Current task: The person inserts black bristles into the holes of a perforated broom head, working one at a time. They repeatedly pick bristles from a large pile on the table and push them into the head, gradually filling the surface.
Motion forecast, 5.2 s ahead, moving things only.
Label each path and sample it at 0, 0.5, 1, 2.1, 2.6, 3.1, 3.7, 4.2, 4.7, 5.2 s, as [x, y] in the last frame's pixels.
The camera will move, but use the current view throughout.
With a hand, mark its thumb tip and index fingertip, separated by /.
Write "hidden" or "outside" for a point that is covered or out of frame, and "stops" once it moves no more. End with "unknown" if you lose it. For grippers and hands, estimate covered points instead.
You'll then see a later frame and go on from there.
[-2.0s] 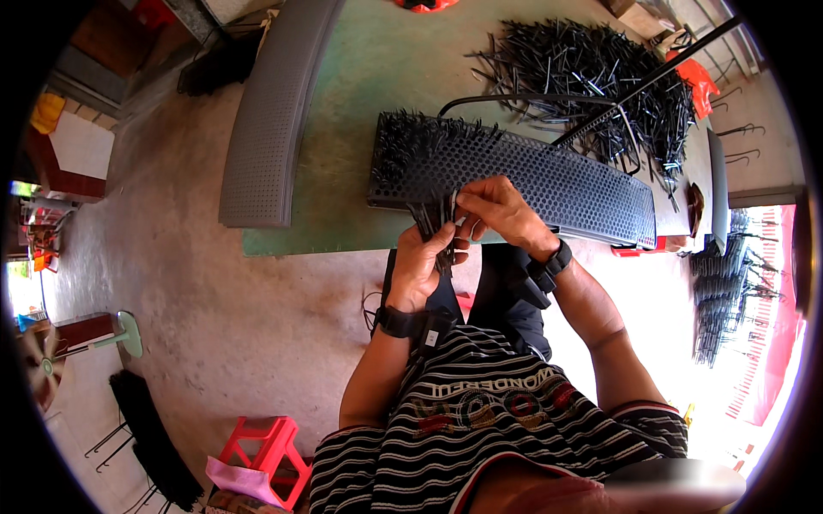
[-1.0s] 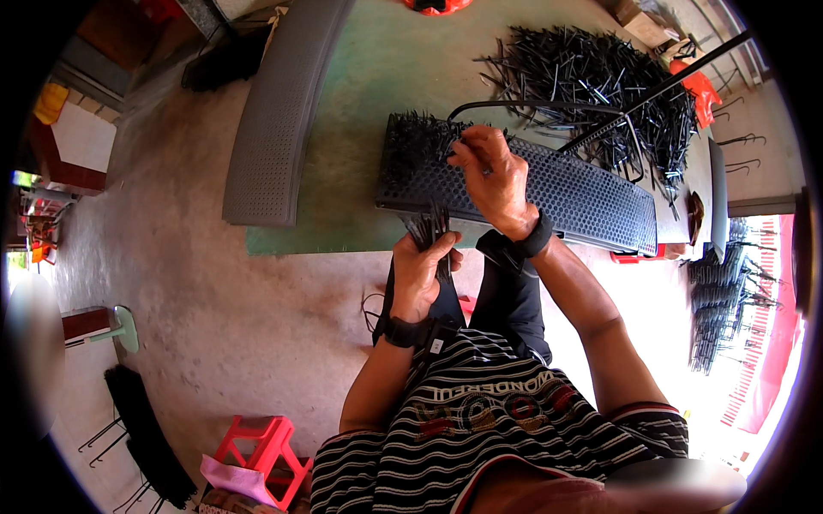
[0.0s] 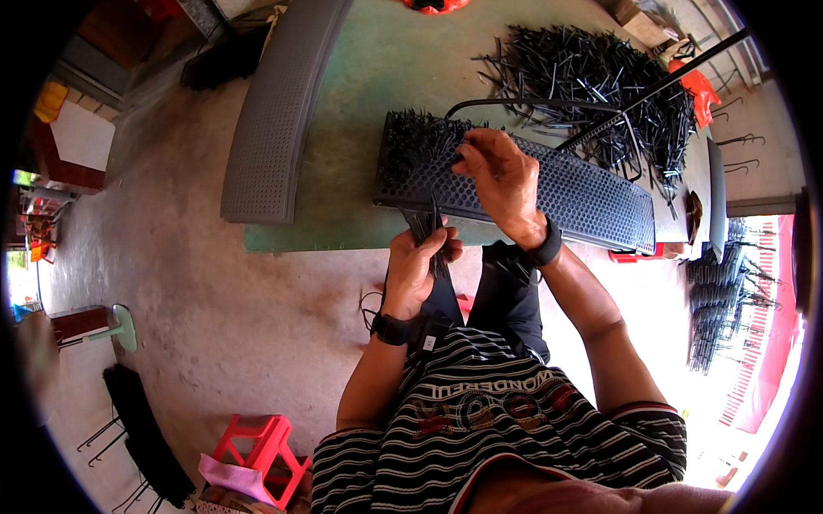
bundle of black bristles: [427, 229] [423, 228] [440, 229] [438, 232] [433, 231] [419, 229] [407, 235] [410, 229] [403, 237] [412, 233]
single black bristle: hidden hidden hidden hidden [454, 226] [449, 199] hidden hidden hidden hidden
single black bristle: hidden hidden hidden hidden hidden hidden hidden [440, 215] [425, 164] hidden
left hand: [441, 226]/[445, 218] [437, 229]/[440, 220] [463, 233]/[462, 235] [459, 233]/[456, 232] [445, 233]/[448, 228] [436, 233]/[434, 229] [424, 238]/[423, 235] [429, 233]/[426, 221] [419, 236]/[418, 224] [429, 236]/[427, 229]
right hand: [467, 151]/[467, 140] [428, 157]/[430, 152] [430, 203]/[434, 199] [431, 221]/[438, 209] [451, 187]/[457, 197] [456, 173]/[459, 160] [419, 165]/[419, 157] [441, 176]/[443, 179] [434, 153]/[437, 146] [418, 211]/[419, 202]

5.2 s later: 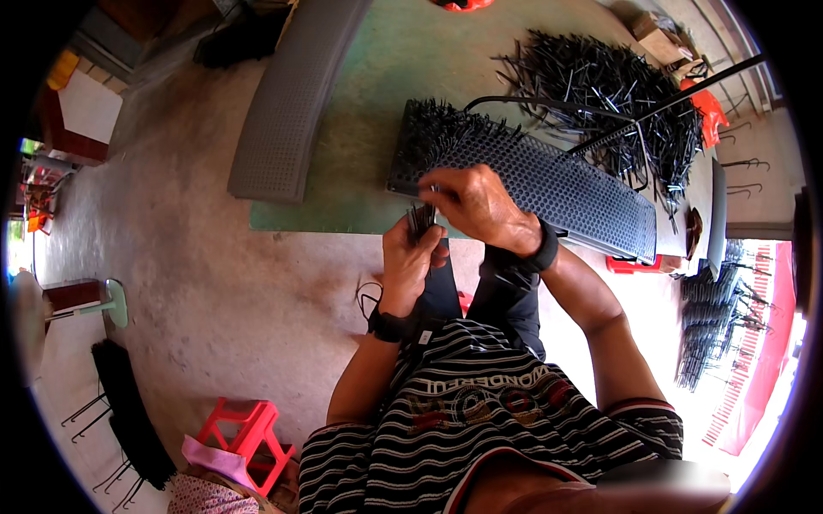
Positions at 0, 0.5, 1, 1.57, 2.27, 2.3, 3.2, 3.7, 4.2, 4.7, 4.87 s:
bundle of black bristles: [422, 221] [442, 217] [446, 234] [427, 223] [404, 224] [404, 224] [416, 224] [439, 214] [450, 211] [458, 252] [472, 260]
single black bristle: hidden hidden hidden [454, 219] [432, 162] [432, 161] hidden hidden hidden hidden hidden
single black bristle: hidden hidden hidden hidden hidden hidden hidden [464, 206] [486, 131] hidden hidden
left hand: [438, 225]/[436, 218] [463, 221]/[459, 216] [434, 207]/[455, 207] [442, 219]/[442, 212] [417, 224]/[420, 216] [417, 225]/[418, 216] [429, 225]/[432, 215] [452, 217]/[456, 210] [462, 217]/[472, 213] [471, 224]/[478, 231] [492, 241]/[494, 249]
right hand: [431, 198]/[432, 190] [457, 196]/[456, 190] [457, 207]/[455, 203] [452, 197]/[454, 178] [439, 160]/[440, 147] [439, 161]/[440, 148] [440, 174]/[433, 165] [476, 176]/[475, 178] [495, 126]/[497, 120] [481, 224]/[454, 203] [498, 235]/[485, 215]

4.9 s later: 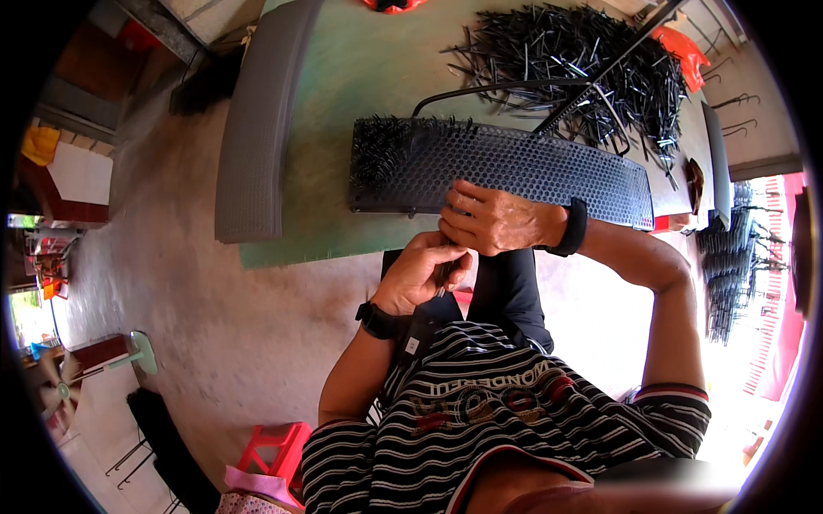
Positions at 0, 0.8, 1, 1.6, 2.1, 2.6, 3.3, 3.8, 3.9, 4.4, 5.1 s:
bundle of black bristles: [444, 267] [440, 187] [424, 191] [428, 202] [427, 203] [404, 217] [446, 202] [436, 193] stops
single black bristle: hidden hidden hidden [462, 204] [471, 114] hidden hidden hidden hidden hidden hidden
single black bristle: hidden hidden hidden hidden hidden hidden [474, 179] [482, 168] [493, 137] [491, 124] hidden
left hand: [461, 244]/[465, 251] [434, 189]/[444, 194] [428, 189]/[439, 195] [440, 207]/[448, 209] [434, 216]/[444, 214] [413, 228]/[424, 224] [452, 204]/[462, 208] [448, 200]/[456, 200] [445, 201]/[453, 199] [441, 200]/[455, 199] [450, 194]/[463, 194]
right hand: [469, 236]/[450, 220] [448, 215]/[455, 215] [447, 204]/[459, 211] [465, 173]/[459, 181] [472, 115]/[480, 97] [440, 183]/[440, 168] [478, 219]/[470, 202] [494, 167]/[486, 146] [504, 140]/[503, 124] [506, 121]/[507, 111] [479, 152]/[480, 154]

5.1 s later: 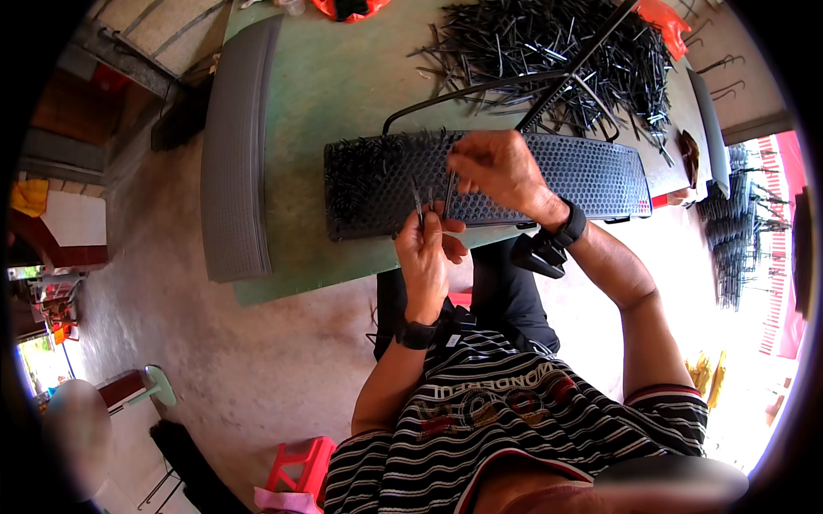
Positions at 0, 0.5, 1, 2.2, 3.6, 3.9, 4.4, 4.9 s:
single black bristle: [449, 194] [445, 137] hidden hidden hidden hidden hidden hidden
left hand: [431, 212]/[445, 208] [424, 216]/[438, 211] [443, 212]/[462, 212] [503, 229]/[510, 220] [464, 228]/[466, 190] [450, 230]/[467, 193] [428, 229]/[441, 193] [423, 237]/[435, 198]
right hand: [456, 164]/[458, 164] [453, 132]/[451, 121] [436, 223]/[443, 221] [480, 125]/[479, 122] [639, 180]/[652, 164] [633, 203]/[634, 217] [626, 205]/[629, 220] [644, 118]/[662, 134]

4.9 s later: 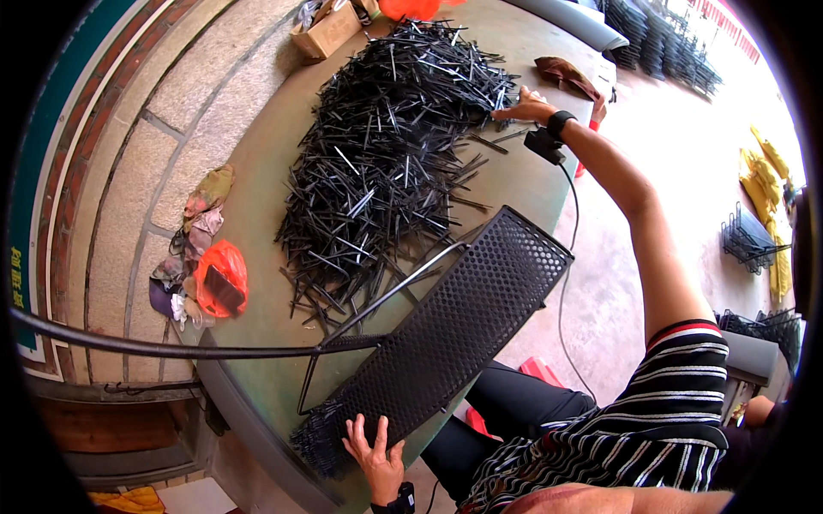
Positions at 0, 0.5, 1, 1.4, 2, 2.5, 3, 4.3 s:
handful of black bristles: hidden hidden hidden [491, 98] [489, 99] [489, 103] [476, 105] [310, 180]
left hand: [402, 444]/[385, 420] [403, 443]/[383, 420] [405, 442]/[384, 420] [407, 442]/[384, 418] [410, 441]/[388, 420] [408, 436]/[387, 414] [408, 435]/[386, 411] [308, 236]/[331, 218]
right hand: [492, 118]/[525, 96] [481, 119]/[512, 81] [479, 115]/[508, 96] [488, 112]/[505, 94] [486, 105]/[500, 93] [493, 113]/[502, 105] [492, 121]/[498, 106] [314, 201]/[305, 165]

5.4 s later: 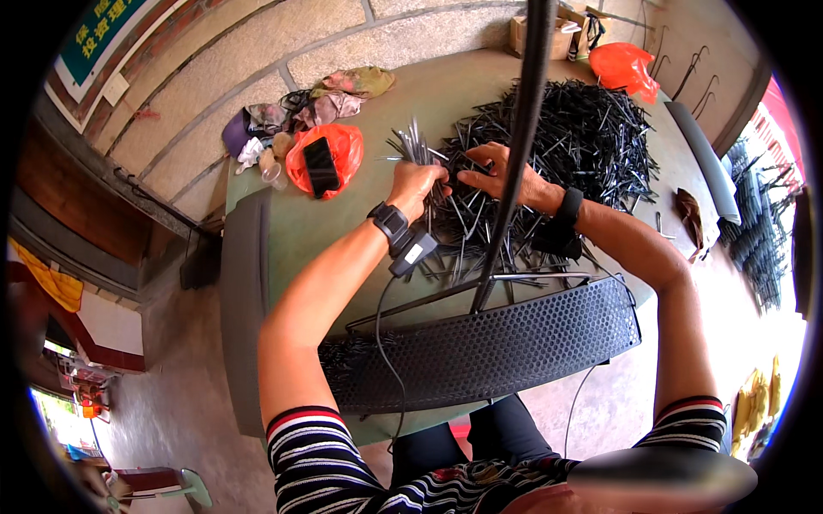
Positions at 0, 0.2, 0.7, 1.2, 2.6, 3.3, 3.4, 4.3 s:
handful of black bristles: [418, 154] [407, 173] [402, 215] [400, 215] [414, 188] [326, 241] [319, 256] [406, 424]
left hand: [447, 167]/[444, 169] [430, 192]/[422, 191] [419, 222]/[407, 205] [411, 228]/[408, 220] [419, 149]/[426, 163] [324, 203]/[325, 194] [316, 217]/[318, 206] [440, 439]/[399, 403]
right hand: [463, 178]/[471, 156] [436, 200]/[443, 169] [385, 205]/[391, 187] [393, 197]/[393, 196] [453, 121]/[448, 123] [640, 199]/[627, 143] [666, 241]/[655, 185] [457, 397]/[424, 405]

